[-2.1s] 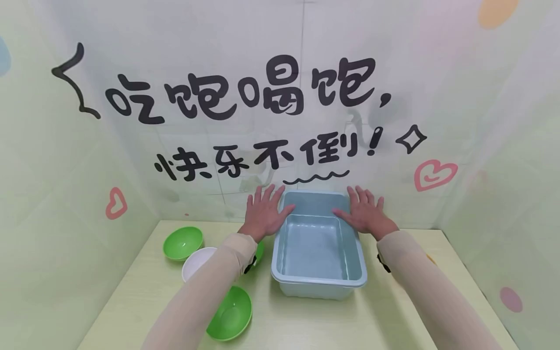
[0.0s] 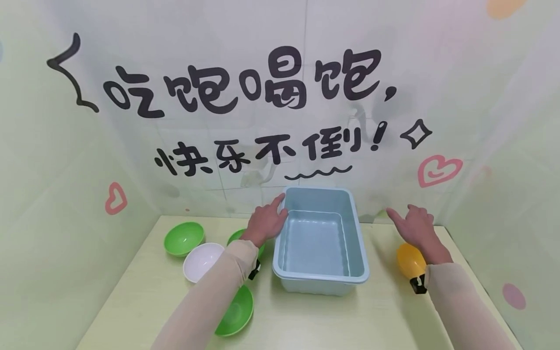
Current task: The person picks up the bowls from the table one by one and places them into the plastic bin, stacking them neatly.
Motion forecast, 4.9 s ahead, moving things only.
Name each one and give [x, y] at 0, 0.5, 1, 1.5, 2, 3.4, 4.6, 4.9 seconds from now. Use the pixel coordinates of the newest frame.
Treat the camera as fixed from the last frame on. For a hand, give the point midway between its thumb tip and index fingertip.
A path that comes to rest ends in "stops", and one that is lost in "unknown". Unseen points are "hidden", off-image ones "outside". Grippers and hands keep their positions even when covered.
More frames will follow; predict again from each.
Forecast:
yellow bowl: [411, 261] [411, 261] [411, 261] [411, 261] [415, 257] [414, 254] [405, 225] [394, 212]
right hand: [390, 208] [403, 223] [408, 232] [414, 248] [412, 261] [412, 256] [404, 222] [392, 209]

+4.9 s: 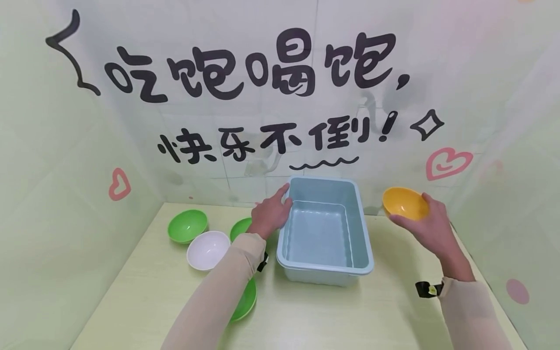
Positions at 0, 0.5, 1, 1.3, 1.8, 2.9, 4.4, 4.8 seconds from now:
yellow bowl: [406, 205] [391, 190] [378, 178] [370, 175] [356, 169] [335, 171] [318, 198] [316, 203]
right hand: [399, 203] [384, 188] [366, 179] [363, 174] [349, 168] [329, 171] [308, 204] [310, 208]

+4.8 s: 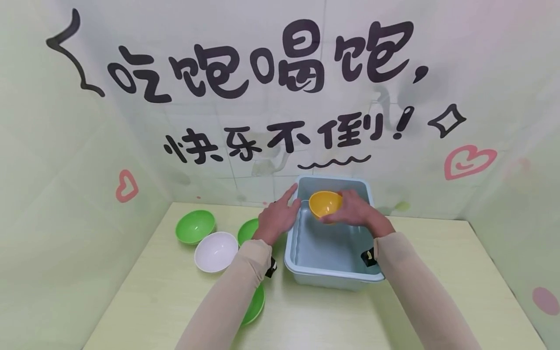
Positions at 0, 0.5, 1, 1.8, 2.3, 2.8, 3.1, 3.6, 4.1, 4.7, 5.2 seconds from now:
yellow bowl: [326, 204] [326, 216] [330, 224] [331, 225] [326, 219] stops
left hand: [289, 189] [290, 189] [290, 189] [289, 188] [290, 188] [290, 189] [290, 189] [286, 190] [283, 190] [270, 199] [257, 207]
right hand: [319, 209] [322, 218] [325, 229] [330, 234] [330, 224] [331, 221] [329, 220] [326, 211] [322, 205] [324, 187] [346, 180]

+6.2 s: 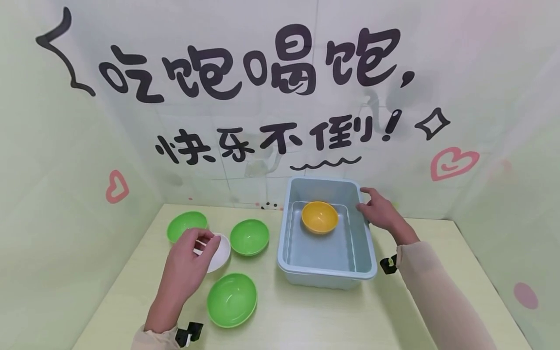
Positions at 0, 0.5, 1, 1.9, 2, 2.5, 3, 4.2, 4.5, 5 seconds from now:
green bowl: [232, 299] [232, 299] [232, 299] [239, 293] [240, 293] [238, 293] [240, 293] [245, 252] [255, 241] [269, 220]
left hand: [209, 236] [214, 253] [221, 279] [224, 296] [224, 298] [224, 300] [225, 295] [222, 250] [228, 239] [243, 221]

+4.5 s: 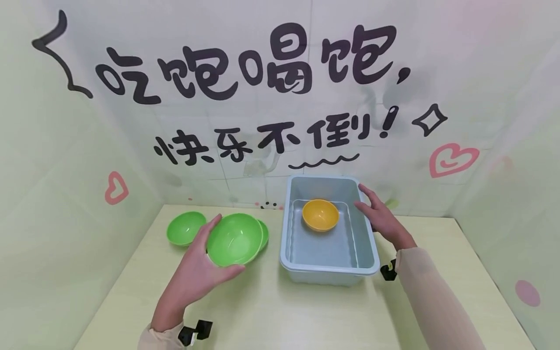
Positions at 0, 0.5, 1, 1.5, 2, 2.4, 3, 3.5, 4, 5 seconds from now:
green bowl: [235, 241] [251, 221] [266, 203] [288, 197] [307, 187] [315, 181] [326, 177] [330, 175] [332, 178] [328, 193]
left hand: [226, 239] [240, 220] [254, 204] [276, 197] [296, 187] [304, 180] [315, 176] [319, 175] [321, 177] [318, 193]

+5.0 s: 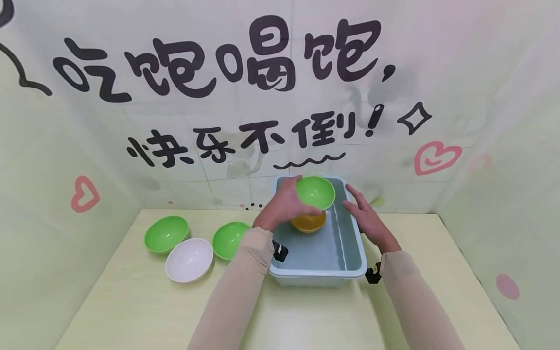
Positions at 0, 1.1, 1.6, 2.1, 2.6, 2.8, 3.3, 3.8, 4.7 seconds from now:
yellow bowl: [309, 221] [309, 221] [309, 221] [309, 221] [318, 229] stops
green bowl: [314, 193] [308, 211] [307, 214] [309, 214] [314, 215] [314, 215] [315, 214] [320, 211] [320, 212]
left hand: [304, 194] [299, 211] [297, 217] [292, 218] [293, 217] [292, 213] [296, 216] [300, 212] [307, 192]

